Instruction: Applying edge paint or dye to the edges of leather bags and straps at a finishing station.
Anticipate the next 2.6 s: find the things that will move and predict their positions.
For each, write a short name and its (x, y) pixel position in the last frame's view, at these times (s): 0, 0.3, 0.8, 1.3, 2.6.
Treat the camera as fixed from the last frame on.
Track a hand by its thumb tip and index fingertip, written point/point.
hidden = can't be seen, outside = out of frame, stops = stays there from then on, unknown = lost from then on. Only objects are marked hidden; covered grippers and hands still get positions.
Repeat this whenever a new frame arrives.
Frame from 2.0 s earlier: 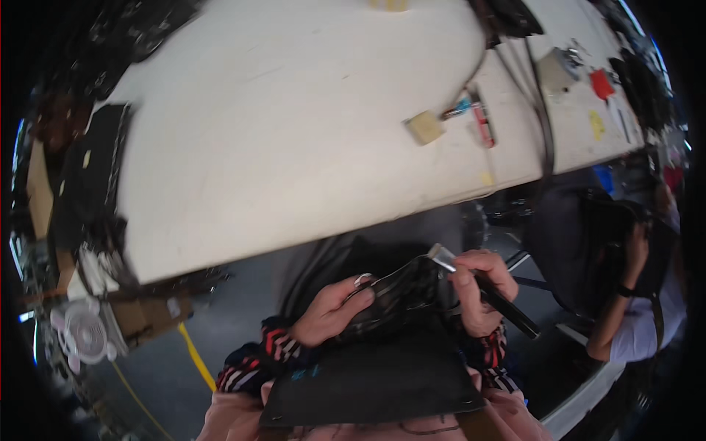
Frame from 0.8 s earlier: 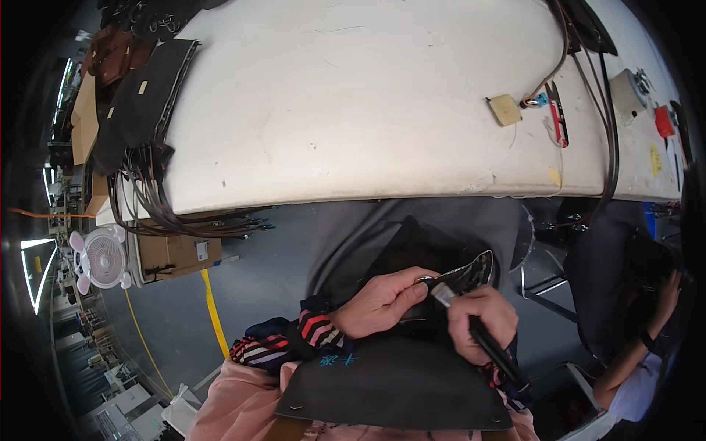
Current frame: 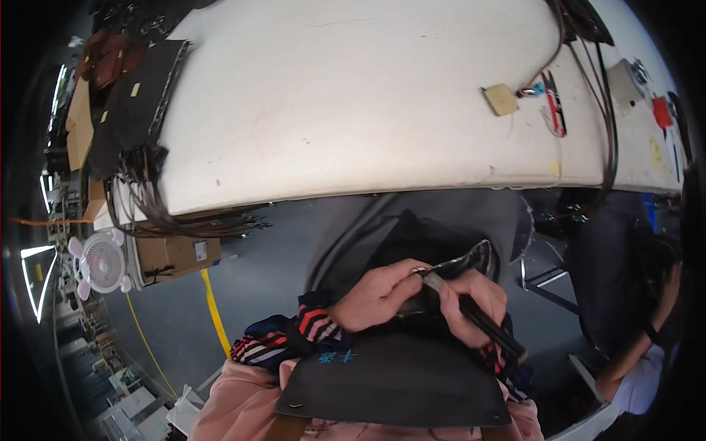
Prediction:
black-handled brush with metal ferrule: (473, 312) (474, 290) (478, 288) (665, 170) (632, 181)
dark bag with plaid lining: (436, 266) (429, 275) (429, 274) (444, 274) (451, 267)
left hand: (421, 281)/(432, 274) (419, 280)/(428, 268) (417, 282)/(431, 275) (412, 264)/(409, 282) (427, 253)/(441, 254)
right hand: (445, 286)/(453, 289) (452, 262)/(456, 265) (457, 265)/(461, 267) (640, 137)/(642, 137) (627, 179)/(628, 158)

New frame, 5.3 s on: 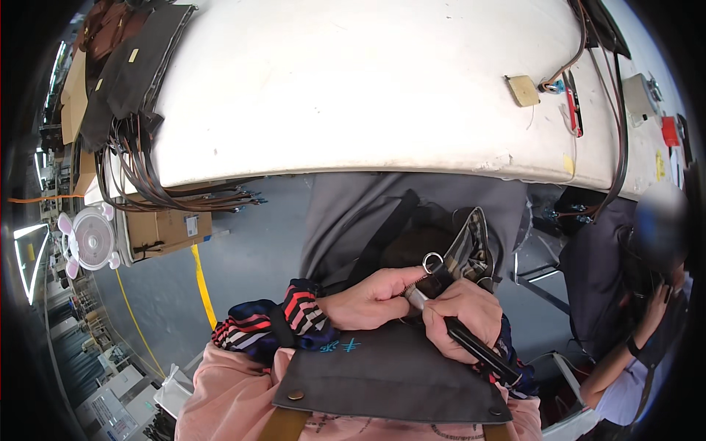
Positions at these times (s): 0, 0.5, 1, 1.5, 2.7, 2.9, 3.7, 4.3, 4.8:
black-handled brush with metal ferrule: (462, 335) (483, 322) (475, 323) (463, 332) (506, 308) (505, 282) (461, 333) (493, 320) (494, 302)
dark bag with plaid lining: (447, 259) (443, 259) (443, 255) (441, 256) (439, 268) (443, 273) (446, 264) (448, 265) (443, 270)
left hand: (410, 311)/(449, 288) (411, 311)/(453, 283) (408, 309)/(451, 272) (406, 309)/(449, 261) (423, 284)/(444, 274) (425, 286)/(445, 278) (407, 311)/(451, 278) (404, 311)/(452, 271) (393, 312)/(447, 270)
right hand: (430, 310)/(433, 313) (445, 297)/(455, 298) (439, 302)/(444, 303) (434, 303)/(439, 307) (472, 279)/(477, 284) (483, 259)/(487, 265) (439, 303)/(445, 302) (448, 306)/(454, 307) (464, 276)/(470, 282)

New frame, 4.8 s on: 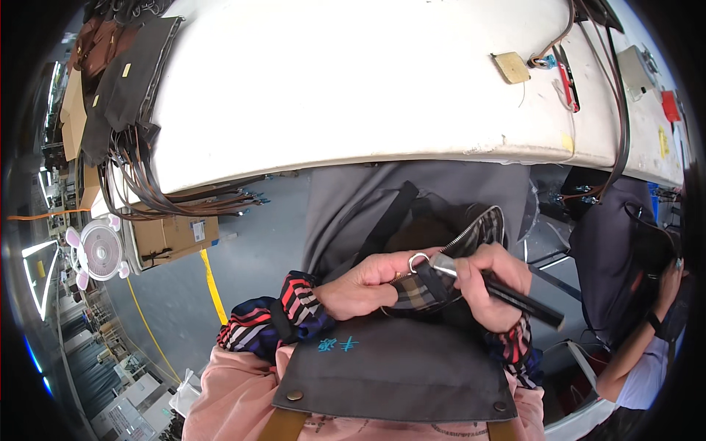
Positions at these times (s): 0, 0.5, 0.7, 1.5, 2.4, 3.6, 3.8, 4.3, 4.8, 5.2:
black-handled brush with metal ferrule: (498, 290) (553, 249) (604, 260) (510, 137) (510, 293) (525, 296) (578, 291) (553, 348) (559, 327) (612, 302)
dark bag with plaid lining: (443, 259) (453, 256) (470, 210) (416, 122) (431, 298) (471, 270) (479, 270) (489, 256) (485, 254) (489, 247)
left hand: (394, 304)/(449, 259) (390, 297)/(446, 241) (376, 277)/(437, 189) (361, 274)/(356, 130) (421, 257)/(415, 255) (486, 277)/(479, 285) (482, 281)/(477, 291) (497, 284)/(488, 296) (498, 286)/(487, 297) (501, 278)/(486, 286)
right hand: (465, 264)/(472, 269) (532, 211)/(532, 209) (606, 231)/(600, 206) (482, 136)/(506, 106) (499, 272)/(505, 270) (512, 285)/(523, 271) (599, 330)/(563, 276) (530, 293)/(529, 306) (525, 280)/(530, 306) (590, 259)/(583, 268)

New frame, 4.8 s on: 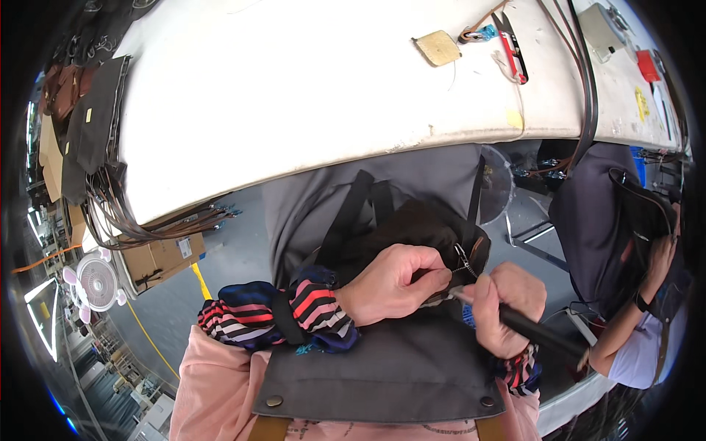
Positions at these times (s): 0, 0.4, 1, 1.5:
black-handled brush with metal ferrule: (516, 322) (580, 293) hidden hidden
dark bag with plaid lining: (432, 248) (434, 241) (438, 239) (434, 226)
left hand: (449, 280)/(439, 291) (449, 273)/(436, 281) (453, 262)/(443, 272) (442, 236)/(437, 247)
right hand: (472, 275)/(482, 300) (549, 247)/(543, 256) unknown

